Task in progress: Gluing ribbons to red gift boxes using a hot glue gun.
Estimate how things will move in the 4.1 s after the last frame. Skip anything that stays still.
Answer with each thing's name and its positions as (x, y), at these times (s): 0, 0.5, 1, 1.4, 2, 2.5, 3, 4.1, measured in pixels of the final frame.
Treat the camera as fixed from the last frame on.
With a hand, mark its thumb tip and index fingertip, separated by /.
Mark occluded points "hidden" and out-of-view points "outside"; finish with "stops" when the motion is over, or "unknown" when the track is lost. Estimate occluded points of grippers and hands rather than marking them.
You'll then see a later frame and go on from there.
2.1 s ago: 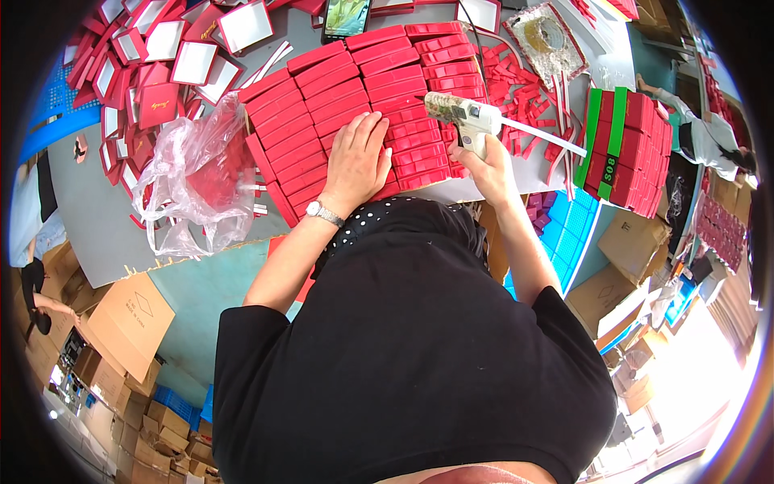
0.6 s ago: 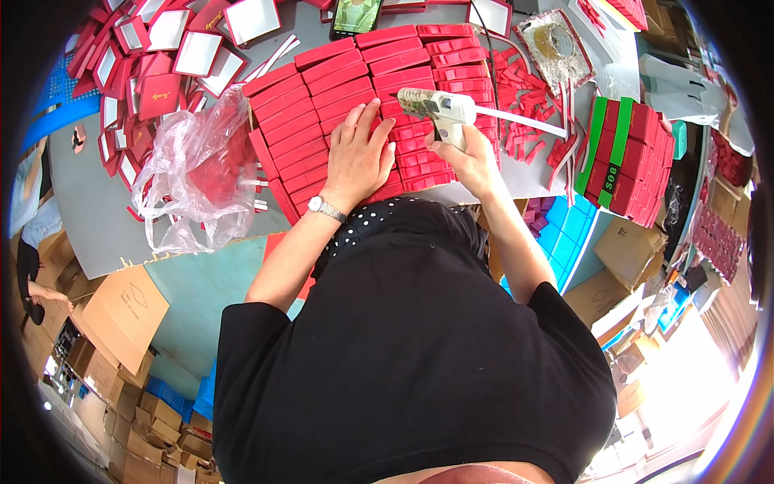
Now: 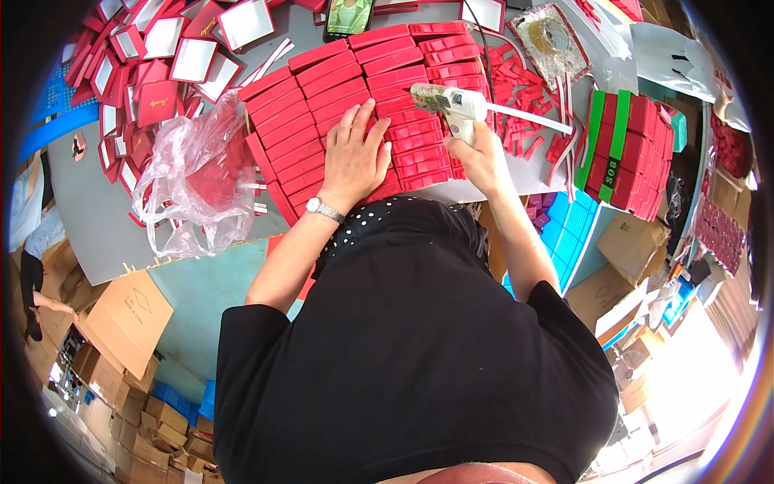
white hot glue gun: (456, 104) (451, 114) (435, 94) (440, 90) (459, 92) (438, 77) (452, 73) (430, 63)
left hand: (386, 146)/(386, 122) (386, 144)/(385, 121) (386, 133)/(382, 114) (385, 132)/(381, 113) (383, 130)/(378, 111) (384, 118)/(376, 98) unknown
right hand: (446, 140)/(451, 120) (453, 142)/(456, 117) (432, 129)/(430, 115) (436, 127)/(438, 110) (455, 129)/(456, 107) (432, 113)/(431, 98) (444, 107)/(448, 95) (425, 97)/(427, 81)

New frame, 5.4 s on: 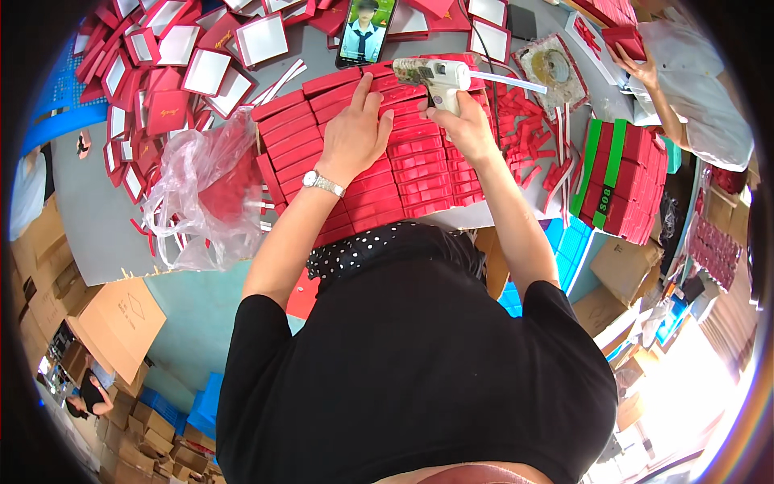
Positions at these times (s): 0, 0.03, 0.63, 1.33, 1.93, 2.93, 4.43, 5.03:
white hot glue gun: (438, 76) (437, 76) (450, 75) (627, 90) (636, 86) hidden hidden hidden
small red ribbon bow: hidden hidden hidden hidden hidden (537, 138) (407, 135) (415, 131)
right hand: (431, 111)/(429, 94) (430, 109)/(427, 94) (438, 107)/(445, 93) (601, 85)/(581, 75) (610, 81)/(589, 69) (531, 136)/(535, 136) (416, 130)/(420, 129) (418, 126)/(431, 122)

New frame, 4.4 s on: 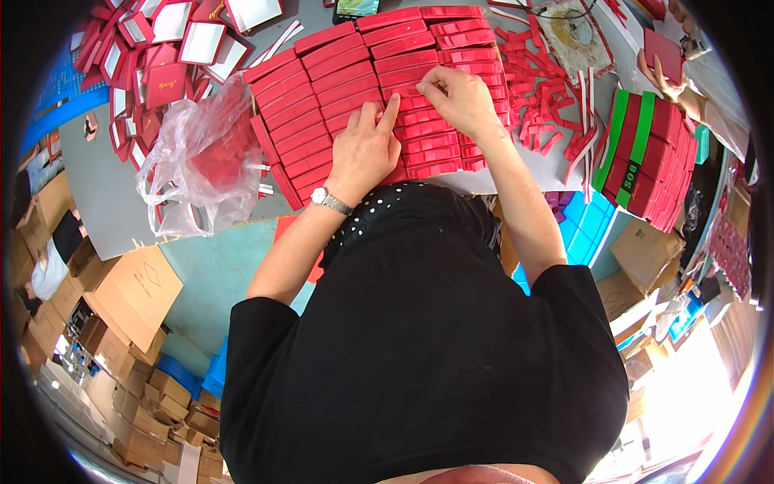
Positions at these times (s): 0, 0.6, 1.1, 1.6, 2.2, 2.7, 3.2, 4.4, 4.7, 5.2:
small red ribbon bow: hidden hidden (523, 129) (466, 132) (413, 73) stops
small red ribbon bow: hidden hidden hidden hidden hidden hidden hidden (482, 110) (415, 80) (407, 61)
left hand: (389, 133)/(399, 97) (390, 132)/(404, 89) (382, 128)/(412, 86) (446, 133)/(453, 128) (384, 113)/(383, 100) (385, 117)/(393, 82) (386, 118)/(393, 81) (446, 119)/(438, 90) (397, 91)/(391, 89) (382, 104)/(389, 74)
right hand: (420, 85)/(426, 85) (423, 82)/(437, 77) (514, 131)/(522, 133) (484, 142)/(485, 135) (425, 67)/(427, 62) (418, 68)/(423, 65) (425, 68)/(433, 65) (496, 115)/(494, 108) (430, 75)/(429, 70) (427, 55)/(428, 52)

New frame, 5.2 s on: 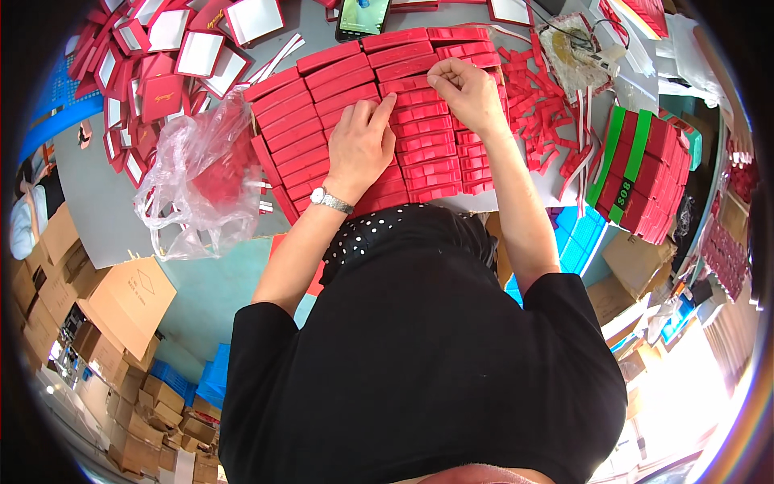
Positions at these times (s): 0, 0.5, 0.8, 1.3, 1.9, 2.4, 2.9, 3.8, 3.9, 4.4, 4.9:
small red ribbon bow: hidden hidden hidden (524, 124) (513, 139) (436, 123) (410, 71) (408, 67) (408, 67) hidden hidden
left hand: (386, 126)/(394, 97) (388, 127)/(396, 94) (385, 126)/(404, 92) (378, 115)/(417, 78) (451, 141)/(439, 99) (408, 134)/(424, 119) (385, 119)/(394, 98) (391, 115)/(405, 72) (390, 115)/(403, 73) (379, 102)/(410, 64) (390, 109)/(420, 70)
right hand: (431, 77)/(432, 73) (431, 80)/(432, 74) (429, 79)/(436, 74) (520, 120)/(524, 120) (521, 134)/(523, 134) (445, 114)/(444, 107) (425, 71)/(430, 64) (420, 64)/(429, 54) (420, 65)/(431, 55) (514, 99)/(521, 95) (536, 117)/(543, 118)

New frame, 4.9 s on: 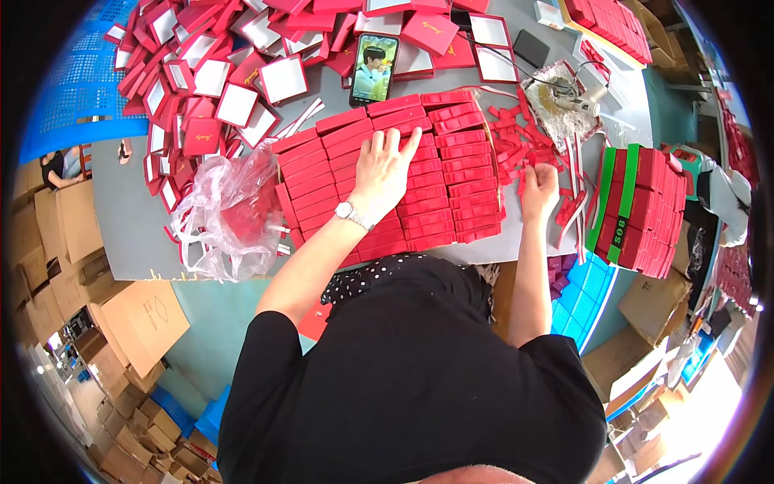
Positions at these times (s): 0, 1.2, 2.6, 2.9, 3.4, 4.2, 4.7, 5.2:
small red ribbon bow: (525, 177) (397, 117) stops
left hand: (392, 167)/(416, 131) (390, 155)/(386, 151) (397, 162)/(395, 122) (396, 163)/(395, 122) (395, 160)/(397, 119) (429, 168)/(428, 160) (385, 142)/(392, 148) (389, 153)/(389, 140)
right hand: (526, 167)/(533, 167) (413, 112)/(416, 107) (434, 96)/(428, 92) (425, 138)/(405, 118) (501, 135)/(498, 120) (439, 171)/(436, 159) (418, 138)/(415, 135) (425, 138)/(421, 129)

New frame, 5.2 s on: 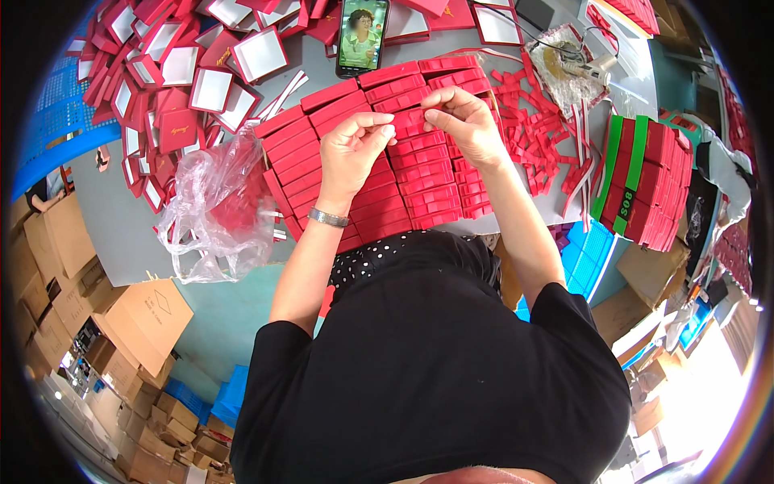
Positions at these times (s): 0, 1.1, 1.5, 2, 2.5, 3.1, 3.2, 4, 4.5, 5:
red ribbon strip: hidden hidden hidden hidden hidden hidden hidden (594, 144) (589, 146) (481, 193)
left hand: (388, 130)/(387, 116) (382, 150)/(388, 145) (383, 152)/(387, 147) (379, 150)/(383, 145) (377, 147)/(381, 144) (380, 151)/(385, 148) (377, 151)/(381, 147) (370, 153)/(375, 150) (376, 155)/(379, 148) (479, 182)/(478, 173)
right hand: (428, 113)/(424, 102) (601, 176)/(594, 173) (562, 170)/(571, 173) (557, 161)/(566, 156) (595, 144)/(607, 141) (543, 158)/(547, 155) (547, 156)/(551, 152) (602, 146)/(592, 144) (589, 150)/(574, 145) (492, 179)/(476, 200)

